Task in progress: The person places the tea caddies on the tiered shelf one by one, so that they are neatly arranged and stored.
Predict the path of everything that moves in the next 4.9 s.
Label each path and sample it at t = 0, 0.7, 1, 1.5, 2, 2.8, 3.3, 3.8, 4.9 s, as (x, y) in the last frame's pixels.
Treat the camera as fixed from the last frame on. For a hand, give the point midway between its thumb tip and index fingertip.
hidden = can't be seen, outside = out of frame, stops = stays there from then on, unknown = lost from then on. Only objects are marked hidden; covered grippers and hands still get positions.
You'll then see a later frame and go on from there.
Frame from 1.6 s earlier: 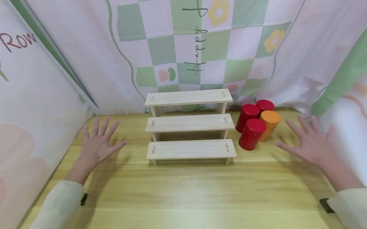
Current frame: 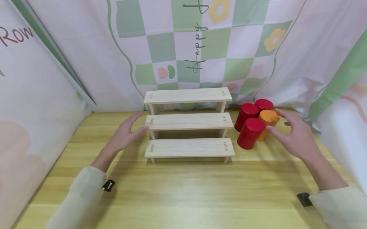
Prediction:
red tea caddy: (251, 133) (251, 133) (251, 133) (251, 133) (248, 134) (248, 129) (254, 118) (263, 110) (228, 106)
right hand: (279, 118) (265, 123) (262, 124) (261, 124) (259, 125) (261, 119) (268, 107) (279, 95) (240, 92)

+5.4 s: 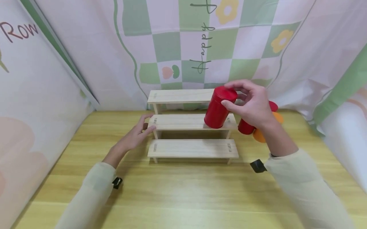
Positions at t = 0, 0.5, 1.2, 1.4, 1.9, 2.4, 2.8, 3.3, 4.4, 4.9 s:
red tea caddy: (220, 107) (206, 108) (191, 108) (187, 109) (180, 108) (176, 108) (173, 109) stops
right hand: (231, 93) (217, 94) (199, 96) (195, 97) (187, 98) (182, 98) (178, 99) (177, 99) (191, 92) (209, 96)

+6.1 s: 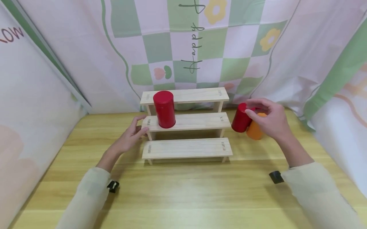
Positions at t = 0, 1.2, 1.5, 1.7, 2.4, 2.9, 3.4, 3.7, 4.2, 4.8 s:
orange tea caddy: (256, 128) (256, 128) (261, 125) (261, 125) (259, 123) (259, 120) (256, 117) (256, 114) (253, 108) (251, 105)
right hand: (253, 106) (271, 114) (270, 117) (270, 116) (269, 115) (270, 112) (270, 108) (269, 107) (267, 102) (267, 99)

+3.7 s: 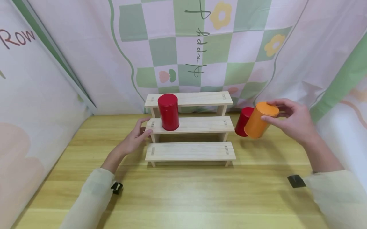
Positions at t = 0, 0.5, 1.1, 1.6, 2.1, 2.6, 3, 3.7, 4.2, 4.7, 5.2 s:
orange tea caddy: (261, 120) (259, 116) (258, 113) (249, 110) (232, 110) (219, 110) (213, 111) (209, 111) stops
right hand: (273, 111) (271, 107) (271, 103) (262, 100) (243, 99) (228, 98) (221, 100) (216, 100) stops

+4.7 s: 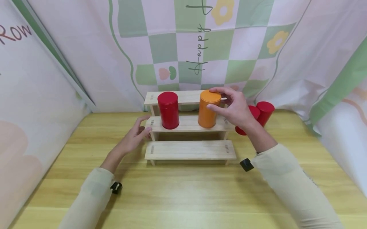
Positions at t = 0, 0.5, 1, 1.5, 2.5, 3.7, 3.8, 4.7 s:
right hand: (217, 98) (217, 97) (224, 95) (244, 91) (278, 98) (274, 107) stops

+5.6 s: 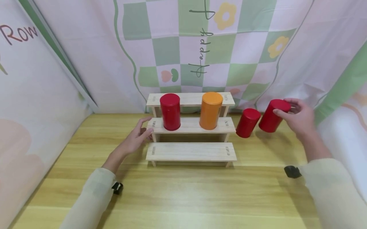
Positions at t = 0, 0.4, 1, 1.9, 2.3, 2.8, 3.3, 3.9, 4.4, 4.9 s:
red tea caddy: (274, 116) (277, 110) (277, 103) (260, 107) (253, 110) (242, 119) (231, 124) (215, 130) (203, 136) (191, 138)
right hand: (285, 104) (289, 97) (289, 89) (273, 93) (265, 96) (254, 105) (242, 112) (225, 120) (211, 127) (199, 130)

